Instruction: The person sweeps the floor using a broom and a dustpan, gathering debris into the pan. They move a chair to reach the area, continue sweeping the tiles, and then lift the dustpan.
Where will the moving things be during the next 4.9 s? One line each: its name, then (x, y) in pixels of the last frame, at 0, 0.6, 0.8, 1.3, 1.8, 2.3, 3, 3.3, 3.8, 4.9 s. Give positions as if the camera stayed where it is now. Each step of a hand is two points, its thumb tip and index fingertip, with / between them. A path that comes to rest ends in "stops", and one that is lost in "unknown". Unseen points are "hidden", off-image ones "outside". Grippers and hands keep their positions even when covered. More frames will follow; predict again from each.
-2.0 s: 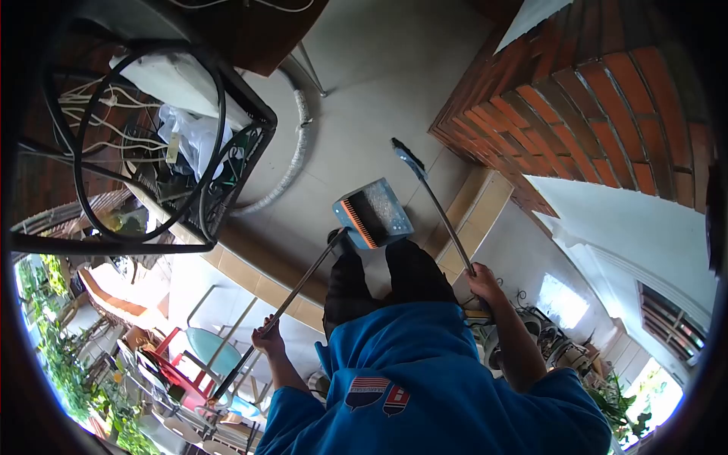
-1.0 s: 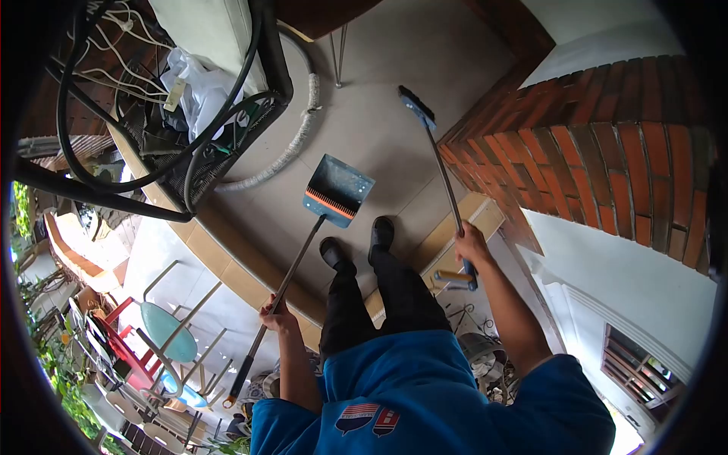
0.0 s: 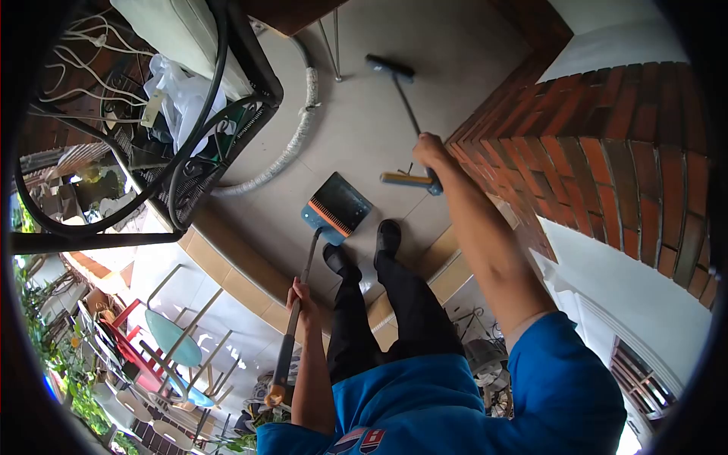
blue broom with metal handle: (413, 118) (421, 192) (386, 233) (321, 219) (250, 220) (254, 234) (234, 253) (260, 224) (215, 205) (298, 187)
blue long-handled dustpan with orange comb: (336, 209) (296, 243) (283, 254) (253, 279) (229, 315) (228, 319) (230, 305) stops
left hand: (296, 285)/(300, 280) (258, 328)/(270, 326) (257, 334)/(267, 331) (260, 343)/(268, 336) (256, 347)/(264, 346) (253, 344)/(260, 342) stops
right hand: (417, 151)/(420, 154) (430, 245)/(433, 243) (424, 286)/(428, 280) (399, 281)/(396, 260) (287, 238)/(283, 221) (296, 256)/(290, 237) (261, 268)/(264, 271) (308, 257)/(303, 237) (234, 214)/(229, 198) (356, 215)/(346, 198)

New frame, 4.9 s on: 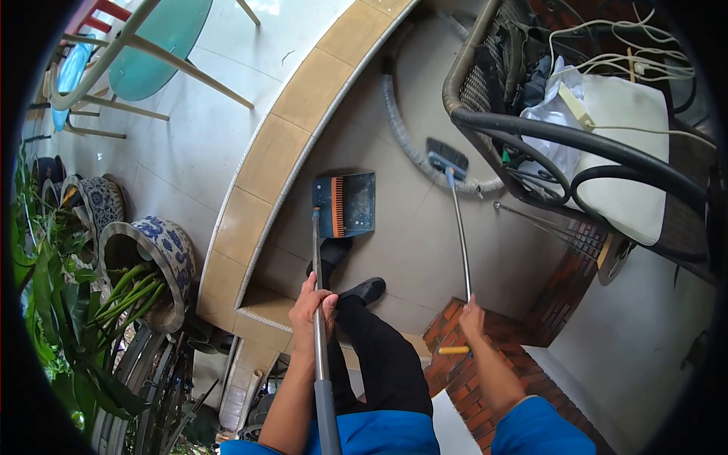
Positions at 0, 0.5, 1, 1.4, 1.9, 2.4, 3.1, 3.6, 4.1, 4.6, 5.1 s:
blue broom with metal handle: (462, 237) (487, 232) (469, 240) (468, 176) (489, 304) (443, 333) (449, 331) (472, 299) (524, 297) (525, 240) (490, 294)
blue long-handled dustpan with orange comb: (344, 206) (363, 215) (372, 221) (375, 224) (387, 228) (414, 243) (425, 256) (430, 260) (433, 257) (427, 248) (431, 256)
left hand: (334, 292)/(327, 296) (333, 292)/(326, 297) (339, 291)/(332, 298) (345, 292)/(336, 298) (350, 289)/(341, 294) (359, 290)/(342, 275) (364, 290)/(354, 291) (364, 288)/(353, 299) (368, 290)/(358, 295) (358, 290)/(349, 296) (365, 289)/(354, 291)
right hand: (465, 308)/(473, 293) (478, 273)/(486, 263) (466, 296)/(472, 283) (468, 213)/(476, 196) (473, 375)/(474, 364) (433, 387)/(429, 386) (433, 384)/(437, 373) (450, 335)/(459, 322) (497, 328)/(494, 330) (510, 248)/(510, 246) (462, 336)/(459, 331)

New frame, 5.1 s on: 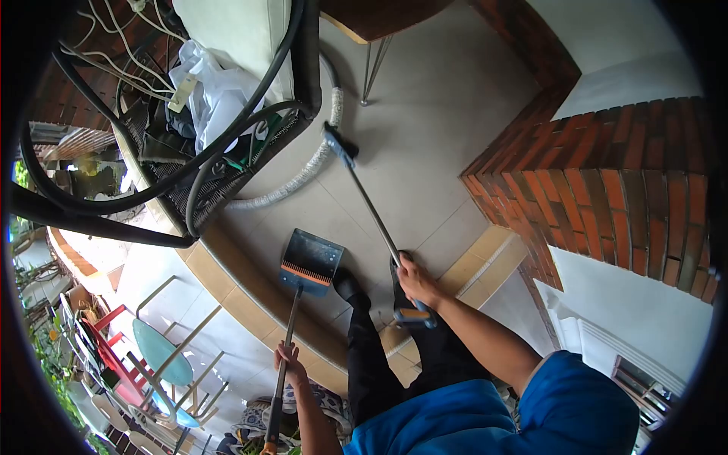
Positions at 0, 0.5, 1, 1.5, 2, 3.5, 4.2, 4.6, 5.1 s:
blue broom with metal handle: (375, 214) (464, 160) (440, 255) (442, 288) (411, 301) (418, 267) (376, 275) (371, 355) (346, 314)
blue long-handled dustpan with orange comb: (311, 263) (316, 267) (317, 268) (318, 270) (312, 276) (315, 310) (310, 318) (306, 321) (302, 331)
left hand: (279, 346)/(289, 347) (278, 348)/(288, 347) (280, 354)/(288, 353) (279, 353)/(286, 354) (277, 351)/(286, 354) (312, 369)/(314, 365) (308, 372)/(320, 374) (312, 374)/(323, 375) (310, 385)/(325, 386)
right hand: (399, 273)/(398, 267) (467, 199)/(468, 192) (463, 318)/(467, 298) (469, 350)/(469, 334) (428, 350)/(426, 346) (440, 311)/(441, 287) (407, 312)/(404, 286) (426, 387)/(417, 364) (384, 342)/(378, 320)

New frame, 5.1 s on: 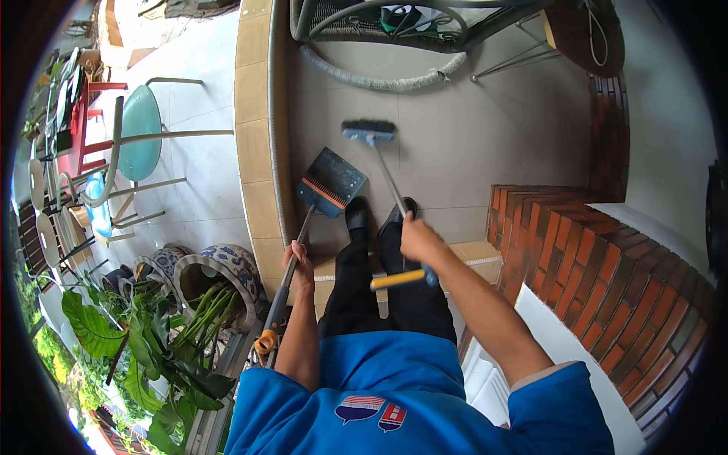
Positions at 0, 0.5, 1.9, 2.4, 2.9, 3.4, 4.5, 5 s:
blue broom with metal handle: (394, 191) (366, 139) (413, 174) (399, 220) (473, 193) (444, 212) (356, 178) (355, 222)
blue long-handled dustpan with orange comb: (330, 183) (323, 184) (316, 188) (313, 192) (330, 213) (355, 236) (326, 251) (312, 253)
left hand: (293, 241)/(304, 252) (294, 248)/(305, 257) (293, 250)/(303, 261) (288, 253)/(299, 260) (302, 300)/(309, 295) (349, 295)/(361, 296) (342, 305)/(357, 300) (325, 297)/(341, 292)
right hand: (410, 236)/(413, 216) (390, 180)/(391, 165) (421, 225)/(428, 205) (433, 278)/(433, 272) (499, 242)/(500, 242) (476, 251)/(472, 234) (402, 202)/(401, 190) (407, 232)/(397, 215)

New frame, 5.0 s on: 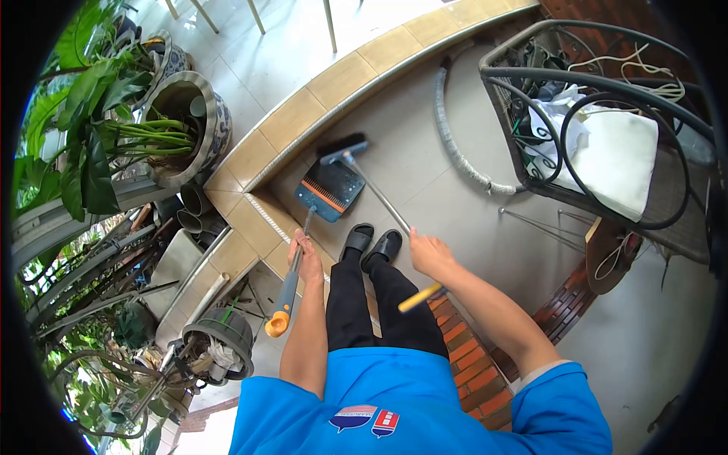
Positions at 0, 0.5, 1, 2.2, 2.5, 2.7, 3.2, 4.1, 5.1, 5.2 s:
blue broom with metal handle: (387, 205) (386, 203) (372, 187) (306, 217) (303, 223) (304, 234) (319, 243) (386, 244) (382, 272) (350, 250)
blue long-handled dustpan with orange comb: (329, 189) (329, 200) (321, 215) (312, 254) (309, 264) (309, 267) (311, 276) (338, 272) (340, 295) (345, 299)
left hand: (299, 231)/(309, 242) (306, 249)/(321, 255) (299, 273)/(317, 274) (334, 318)/(348, 309) (331, 324)/(345, 315) (330, 324)/(344, 317) (328, 323)/(343, 316) (358, 312)/(371, 307) (382, 326)/(392, 318) (389, 336)/(398, 325)
right hand: (417, 250)/(418, 233) (415, 243)/(413, 226) (409, 220)/(406, 206) (344, 233)/(343, 224) (344, 242)/(347, 235) (336, 249)/(338, 243) (357, 252)/(355, 246) (428, 253)/(424, 241) (437, 274)/(427, 261) (399, 252)/(390, 241)

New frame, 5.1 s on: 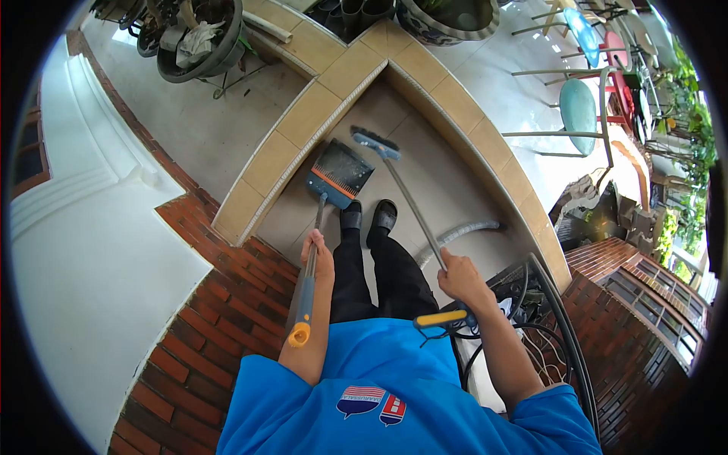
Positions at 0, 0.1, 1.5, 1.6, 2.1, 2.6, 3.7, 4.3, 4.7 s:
blue broom with metal handle: (420, 218) (428, 182) (428, 214) (400, 232) (394, 234) (353, 256) (373, 253) (362, 292) (434, 291)
blue long-handled dustpan with orange comb: (338, 175) (333, 182) (325, 213) (326, 212) (310, 223) (300, 230) (302, 242) (318, 243) (392, 219)
left hand: (314, 231)/(319, 239) (302, 243)/(311, 249) (293, 268)/(299, 272) (295, 266)/(301, 270) (289, 282)/(300, 283) (295, 278)/(304, 284) (292, 297)/(301, 297) (296, 297)/(302, 295) (340, 269)/(337, 258)
right hand: (446, 269)/(447, 256) (443, 229)/(445, 219) (436, 255)/(440, 249) (410, 275)/(415, 268) (417, 276)/(420, 263) (377, 290)/(380, 275) (393, 290)/(396, 277) (386, 326)/(389, 317) (443, 328)/(444, 329)

